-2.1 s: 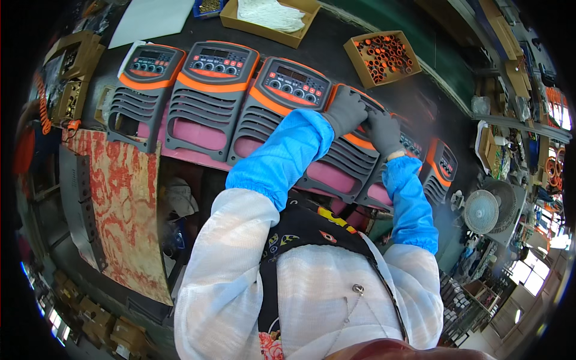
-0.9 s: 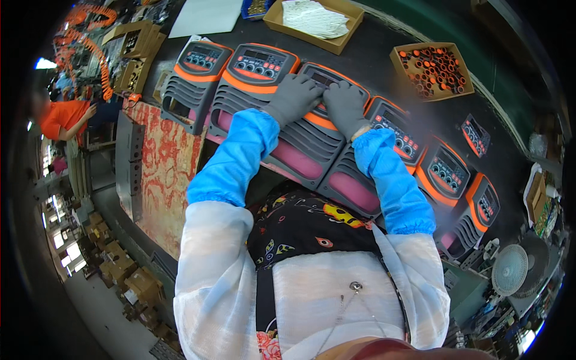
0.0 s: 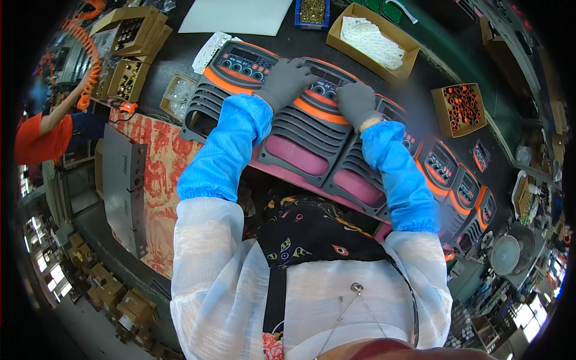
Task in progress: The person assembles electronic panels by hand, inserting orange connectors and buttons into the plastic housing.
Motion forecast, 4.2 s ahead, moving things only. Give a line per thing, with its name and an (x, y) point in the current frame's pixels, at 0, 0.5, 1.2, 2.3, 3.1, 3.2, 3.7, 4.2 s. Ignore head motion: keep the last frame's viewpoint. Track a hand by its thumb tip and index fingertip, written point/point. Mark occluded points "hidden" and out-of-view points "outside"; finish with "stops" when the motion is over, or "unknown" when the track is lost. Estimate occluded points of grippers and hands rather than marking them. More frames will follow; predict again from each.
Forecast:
left hand: (307, 84)/(313, 80) (314, 87)/(309, 86) (287, 78)/(292, 68) (235, 71)/(235, 66) (323, 53)/(325, 47) (370, 74)/(376, 64) (441, 109)/(449, 89) (449, 118)/(447, 81)
right hand: (336, 99)/(344, 98) (342, 101)/(344, 102) (310, 87)/(316, 82) (248, 77)/(253, 75) (337, 152)/(340, 144) (375, 156)/(382, 142) (458, 106)/(469, 98) (452, 93)/(454, 87)

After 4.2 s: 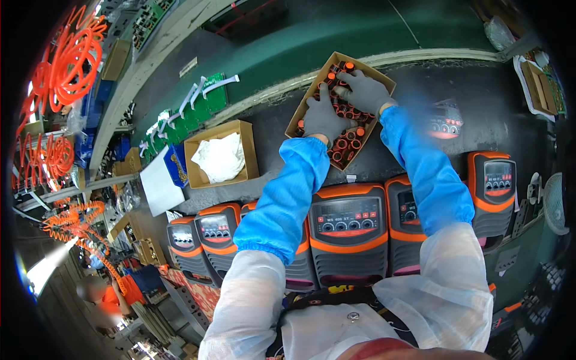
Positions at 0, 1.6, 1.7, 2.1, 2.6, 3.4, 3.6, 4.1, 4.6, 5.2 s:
large handful of orange and black knobs: (343, 103) (325, 103) (320, 107) (312, 124) (271, 199) (260, 225) (258, 223) (207, 233) (206, 230) (186, 230)
left hand: (355, 126)/(320, 86) (304, 98)/(321, 84) (300, 100)/(317, 88) (303, 115)/(314, 101) (266, 188)/(276, 170) (255, 212)/(256, 199) (260, 215)/(263, 203) (211, 223)/(213, 213) (221, 223)/(213, 216) (195, 224)/(188, 217)
right hand: (338, 90)/(340, 75) (363, 77)/(360, 73) (357, 89)/(358, 73) (360, 117)/(348, 107) (360, 147)/(335, 144) (274, 212)/(271, 201) (278, 211)/(277, 199) (286, 206)/(286, 196) (284, 208)/(285, 198) (291, 202)/(292, 191)

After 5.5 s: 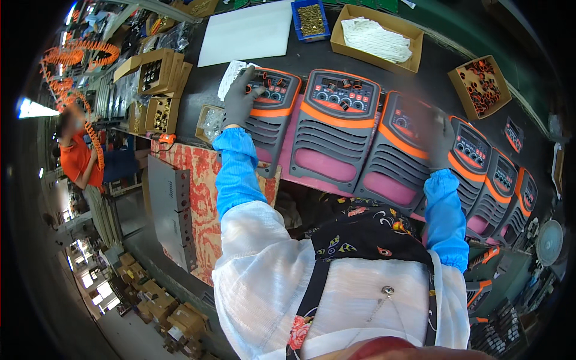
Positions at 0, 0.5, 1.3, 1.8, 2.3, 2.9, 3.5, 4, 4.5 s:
handful of orange and black knobs: hidden hidden hidden hidden hidden (460, 92) (460, 92) (464, 94) (452, 81)
left hand: (263, 90)/(253, 68) (239, 86)/(230, 74) (413, 127)/(419, 115) (408, 138)/(407, 125) (445, 146)/(443, 136) (449, 149)/(454, 125) (468, 103)/(473, 79) (462, 106)/(469, 89) (461, 92)/(460, 76)

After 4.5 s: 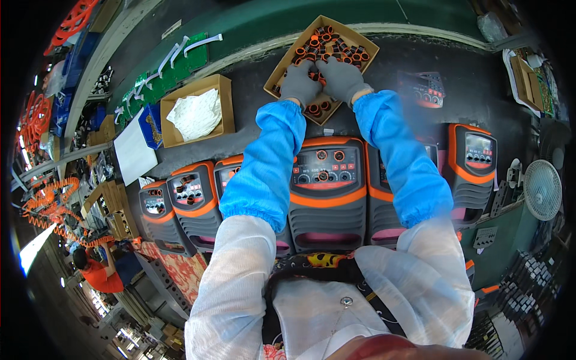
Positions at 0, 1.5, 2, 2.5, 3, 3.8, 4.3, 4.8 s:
handful of orange and black knobs: (314, 75) (368, 146) (433, 145) (466, 138) (453, 128) (466, 149) (465, 285) (457, 289)
left hand: (319, 86)/(313, 66) (384, 144)/(385, 129) (444, 155)/(446, 143) (469, 146)/(476, 129) (474, 120)/(469, 115) (467, 159)/(458, 146) (464, 287)/(469, 282) (461, 283)/(470, 282)
right hand: (325, 85)/(321, 67) (435, 174)/(439, 155) (410, 224)/(411, 211) (425, 238)/(422, 227) (439, 223)/(436, 212) (457, 242)/(456, 231) (427, 292)/(434, 293) (429, 290)/(436, 291)

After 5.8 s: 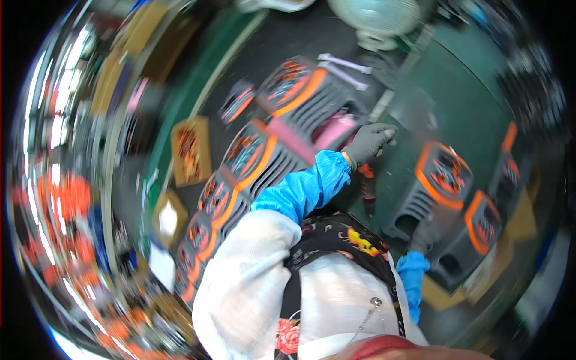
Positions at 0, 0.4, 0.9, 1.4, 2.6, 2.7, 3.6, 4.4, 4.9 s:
small bunch of orange and black knobs: hidden hidden (189, 159) (195, 156) (371, 159) (424, 187) (450, 247) (461, 244) (461, 248)
orange-capped black knob: hidden hidden hidden hidden hidden hidden (466, 262) (502, 242) (494, 223)
left hand: (388, 128)/(393, 129) (202, 141)/(191, 141) (203, 156)/(193, 155) (199, 156)/(194, 152) (371, 164)/(377, 154) (424, 189)/(426, 181) (455, 236)/(459, 236) (464, 229)/(470, 222) (466, 239)/(466, 231)
right hand: (431, 212)/(442, 205) (440, 207)/(450, 199) (454, 203)/(463, 197) (453, 202)/(462, 197) (427, 199)/(438, 195) (426, 207)/(437, 200) (462, 256)/(466, 250) (501, 240)/(501, 236) (494, 222)/(495, 216)

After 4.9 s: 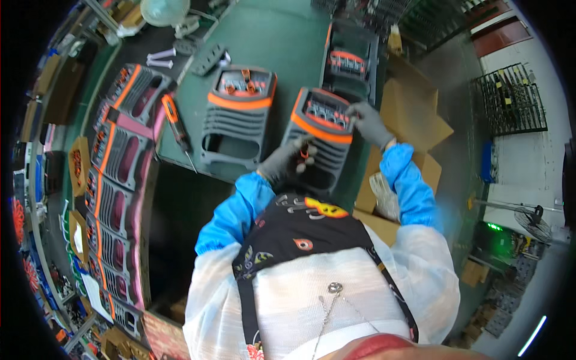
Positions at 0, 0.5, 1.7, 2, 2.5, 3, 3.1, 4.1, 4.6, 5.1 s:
orange-capped black knob: hidden hidden hidden hidden (317, 151) (334, 116) stops
left hand: (304, 141)/(313, 139) (308, 141)/(317, 143) (310, 142)/(318, 146) (309, 142)/(317, 144) (319, 152)/(327, 149) (311, 144)/(315, 139) (312, 143)/(315, 138) (313, 144)/(314, 140) (311, 146)/(313, 141) (308, 148)/(310, 142)
right hand: (353, 119)/(349, 112) (344, 128)/(338, 119) (343, 131)/(338, 125) (341, 128)/(337, 124) (324, 156)/(316, 143) (338, 118)/(330, 110) (338, 118)/(330, 111) (337, 124)/(329, 120) (334, 122)/(328, 121) (317, 149)/(308, 137)

